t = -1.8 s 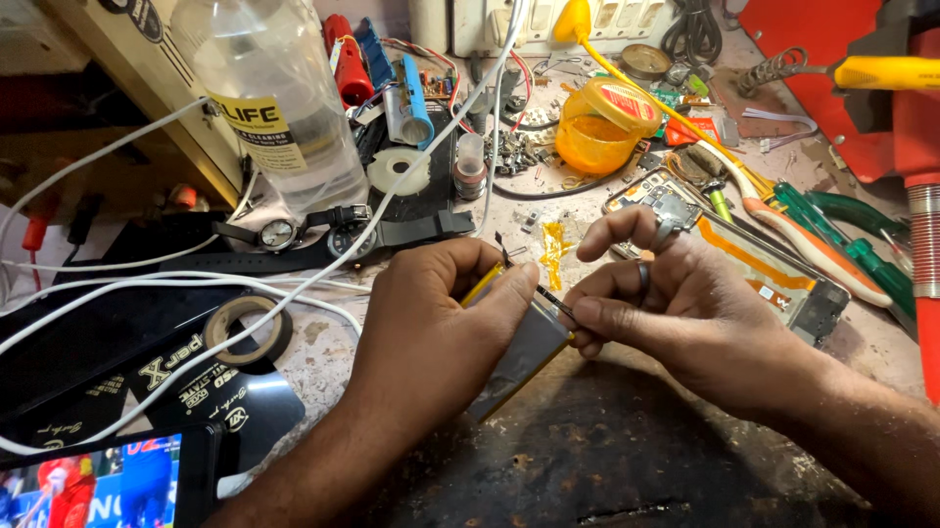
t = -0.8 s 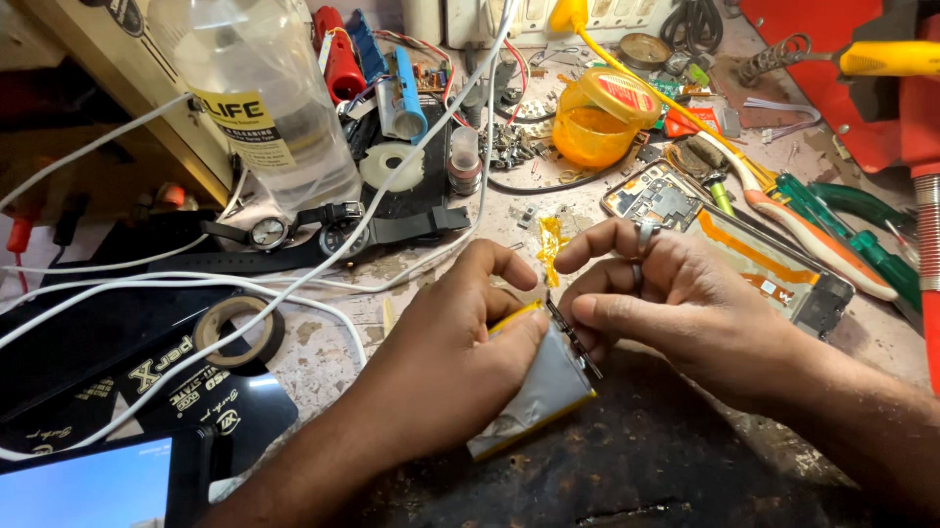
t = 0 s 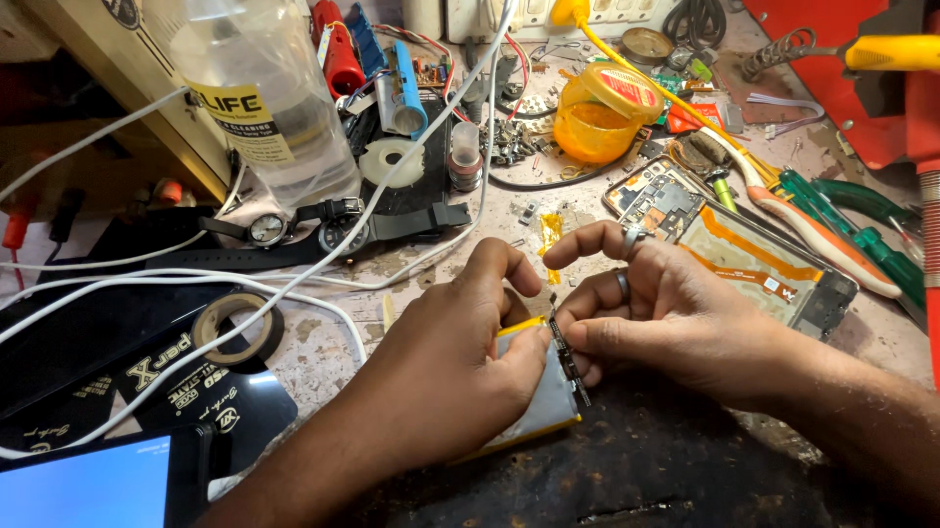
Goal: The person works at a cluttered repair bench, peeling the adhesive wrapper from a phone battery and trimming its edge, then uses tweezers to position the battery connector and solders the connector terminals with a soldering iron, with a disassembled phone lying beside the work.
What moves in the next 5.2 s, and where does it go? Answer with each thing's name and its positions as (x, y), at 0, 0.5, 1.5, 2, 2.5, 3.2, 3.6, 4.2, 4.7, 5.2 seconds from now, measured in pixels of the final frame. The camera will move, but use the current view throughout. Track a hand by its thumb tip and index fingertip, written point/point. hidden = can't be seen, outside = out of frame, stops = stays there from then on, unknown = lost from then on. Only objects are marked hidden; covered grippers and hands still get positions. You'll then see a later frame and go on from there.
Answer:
silver phone battery with yellow edges: (529, 387) (531, 371) (543, 367) (540, 300) (587, 236) (584, 272) (563, 265) (592, 297) (606, 314) (605, 315)
left hand: (539, 338)/(523, 285) (549, 321)/(529, 266) (563, 320)/(546, 316) (561, 273)/(553, 258) (560, 267)/(583, 267) (547, 271)/(557, 256) (530, 271)/(542, 252) (573, 301)/(581, 282) (583, 319)/(587, 294) (583, 322)/(588, 299)
right hand: (580, 334)/(549, 271) (583, 327)/(552, 263) (581, 325)/(601, 265) (585, 320)/(588, 284) (591, 290)/(616, 264) (559, 335)/(569, 276) (580, 309)/(560, 274) (606, 284)/(592, 266) (608, 296)/(604, 276) (611, 293)/(601, 276)

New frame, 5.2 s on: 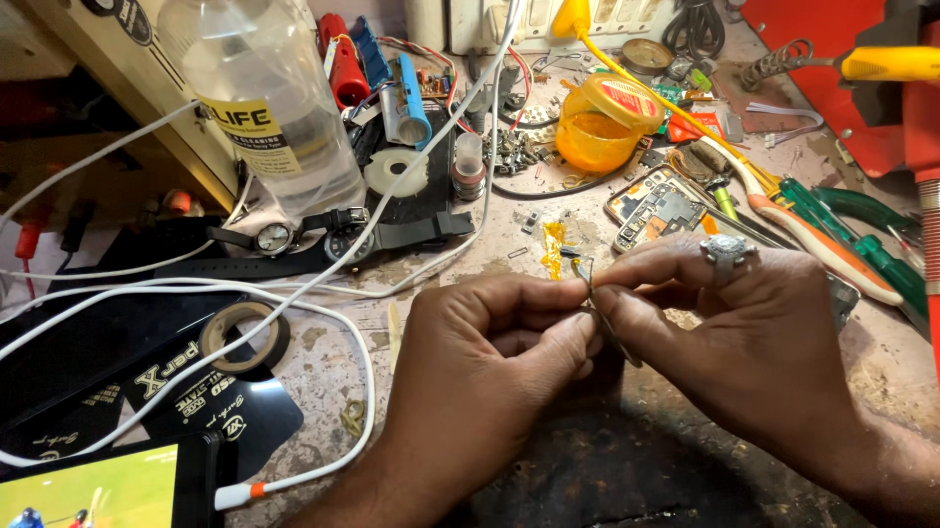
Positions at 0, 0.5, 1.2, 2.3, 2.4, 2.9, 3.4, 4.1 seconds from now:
silver phone battery with yellow edges: (608, 323) (597, 316) (606, 328) (617, 351) (619, 351) (604, 332) (564, 351) (535, 369)
opened phone with orange flex cables: (734, 242) (734, 242) (734, 242) (734, 242) (734, 242) (694, 284) (688, 326) (688, 326)
left hand: (587, 330)/(591, 307) (558, 301)/(570, 282) (565, 314)/(570, 299) (595, 335)/(589, 324) (595, 337)/(589, 326) (566, 315)/(560, 313) (519, 308)/(518, 308) (529, 314)/(536, 310)
right hand: (614, 301)/(604, 283) (607, 291)/(613, 257) (606, 294)/(595, 261) (613, 304)/(592, 283) (611, 303)/(591, 283) (660, 239)/(644, 227) (735, 208)/(756, 186) (746, 243)/(757, 218)

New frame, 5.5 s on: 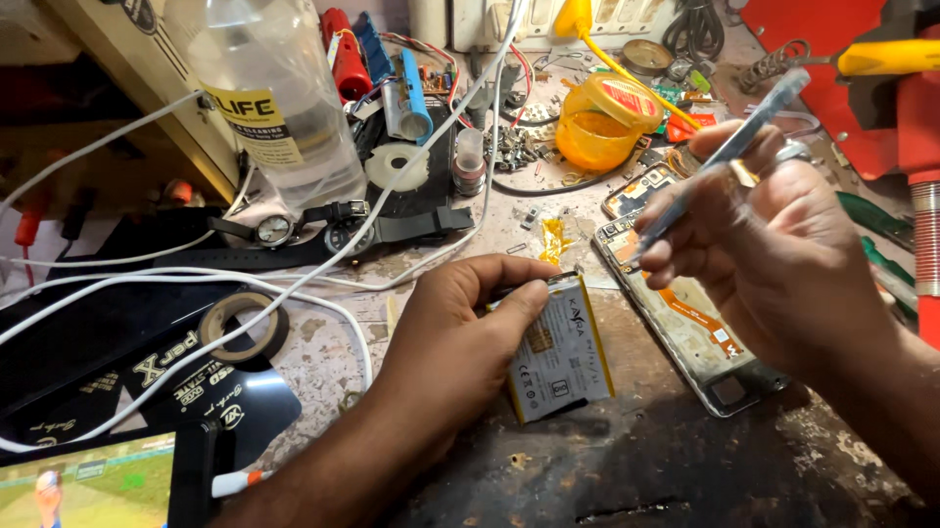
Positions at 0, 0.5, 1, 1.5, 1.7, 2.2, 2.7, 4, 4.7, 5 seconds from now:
silver phone battery with yellow edges: (555, 349) (559, 355) (558, 356) (559, 357) (563, 356) (571, 361) (574, 366) (505, 399) (523, 376) (513, 352)
long dark metal tweezers: (717, 164) (737, 229) (746, 239) (752, 254) (754, 264) (759, 246) (760, 246) (698, 154) (635, 214) (633, 206)
left hand: (545, 290)/(560, 285) (552, 295)/(563, 292) (559, 303)/(565, 295) (559, 303)/(564, 295) (559, 304)/(562, 294) (565, 308)/(574, 303) (565, 313)/(576, 309) (519, 339)/(521, 283) (557, 445)/(509, 321) (549, 415)/(529, 298)
right hand: (715, 187)/(696, 162) (643, 264)/(650, 239) (650, 263)/(679, 252) (647, 272)/(677, 260) (648, 279)/(674, 272) (654, 279)/(682, 274) (664, 269)/(691, 258) (677, 213)/(667, 182) (661, 256)/(642, 226) (653, 253)/(629, 223)

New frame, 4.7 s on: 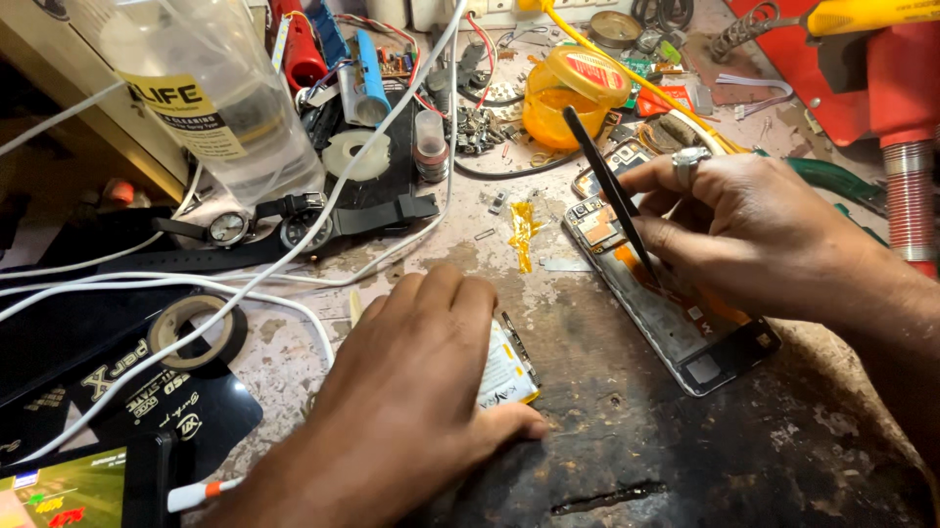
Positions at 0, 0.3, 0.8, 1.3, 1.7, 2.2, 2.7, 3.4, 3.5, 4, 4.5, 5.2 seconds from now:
silver phone battery with yellow edges: (496, 367) (483, 343) (460, 346) (460, 346) (460, 346) (460, 346) (452, 330) (456, 333) (462, 339) stops
long dark metal tweezers: (611, 194) (609, 185) (540, 261) (423, 195) (462, 221) (437, 178) (572, 398) (572, 415) (571, 415) (574, 417) (573, 416) (563, 415)
yellow soldering iron: (843, 18) (843, 18) (843, 18) (843, 18) (873, 11) (786, 188) (769, 209) (741, 217) (740, 216) (737, 208) (736, 193) (734, 196)
left hand: (539, 433)/(487, 310) (529, 403)/(505, 286) (558, 315)/(531, 266) (443, 211)/(442, 189) (472, 221)/(487, 205) (456, 235)/(472, 216) (573, 448)/(511, 360) (573, 455)/(518, 347) (573, 455)/(519, 344) (573, 455)/(522, 345) (568, 442)/(526, 340) (568, 449)/(528, 346)
right hand: (639, 236)/(619, 206) (630, 233)/(605, 203) (579, 296)/(549, 264) (824, 42)/(857, 58) (829, 27)/(843, 20) (833, 141)/(803, 181) (825, 161)/(804, 192) (788, 183)/(774, 199) (790, 180)/(773, 199) (787, 167)/(775, 193) (763, 145)/(757, 176) (763, 156)/(761, 169)

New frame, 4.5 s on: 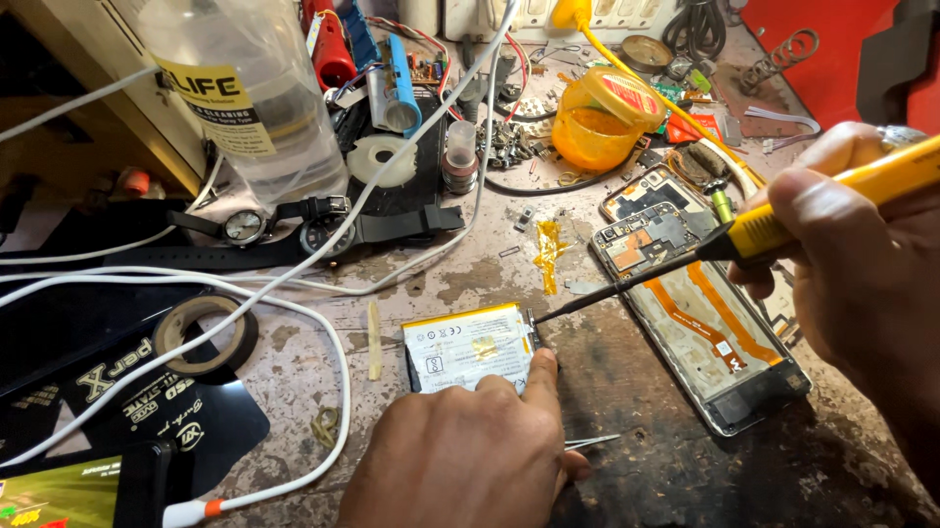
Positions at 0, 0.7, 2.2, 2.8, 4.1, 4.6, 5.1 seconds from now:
long dark metal tweezers: (580, 443) (572, 442) (460, 249) (478, 248) (421, 278) (461, 308) (474, 317)
yellow soldering iron: (768, 227) (765, 231) (773, 184) (759, 226) (769, 242) (787, 235) (786, 235)
left hand: (574, 471)/(534, 360) (576, 479)/(537, 367) (484, 290)/(476, 254) (504, 296)/(494, 245) (384, 307)/(417, 249) (412, 330)/(452, 293) (429, 334)/(458, 310)
right hand: (794, 181)/(784, 211) (793, 192)/(788, 204) (699, 183)/(726, 205) (763, 190)/(773, 184) (781, 200)/(791, 197) (831, 193)/(827, 205) (836, 189)/(819, 207)

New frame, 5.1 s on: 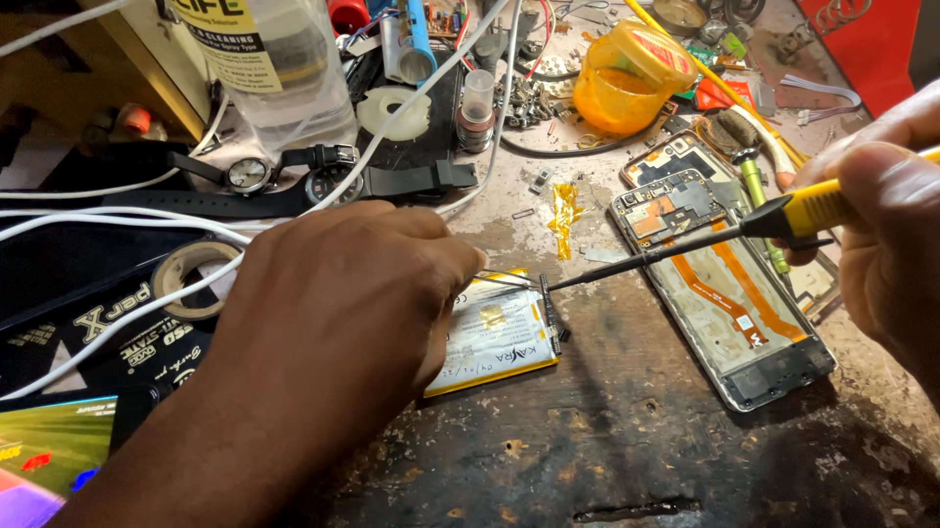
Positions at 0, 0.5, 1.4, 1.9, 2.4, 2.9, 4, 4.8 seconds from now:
long dark metal tweezers: (482, 285) (484, 285) (483, 285) (484, 289) (508, 291) (512, 289) (509, 295) (522, 294)
yellow soldering iron: (820, 205) (822, 207) (816, 206) (808, 200) (802, 201) (801, 201) (795, 196) (791, 194)
left hand: (435, 299)/(465, 277) (428, 304)/(462, 289) (430, 302)/(456, 292) (426, 310)/(429, 318) (461, 316)/(464, 300) (496, 314)/(473, 311) (453, 322)/(453, 323) (460, 323)/(472, 318)
right hand: (876, 162)/(852, 185) (862, 167)/(847, 185) (846, 169)/(845, 180) (837, 167)/(844, 175) (833, 166)/(839, 172) (829, 163)/(841, 176) (822, 159)/(837, 166) (811, 162)/(825, 163)

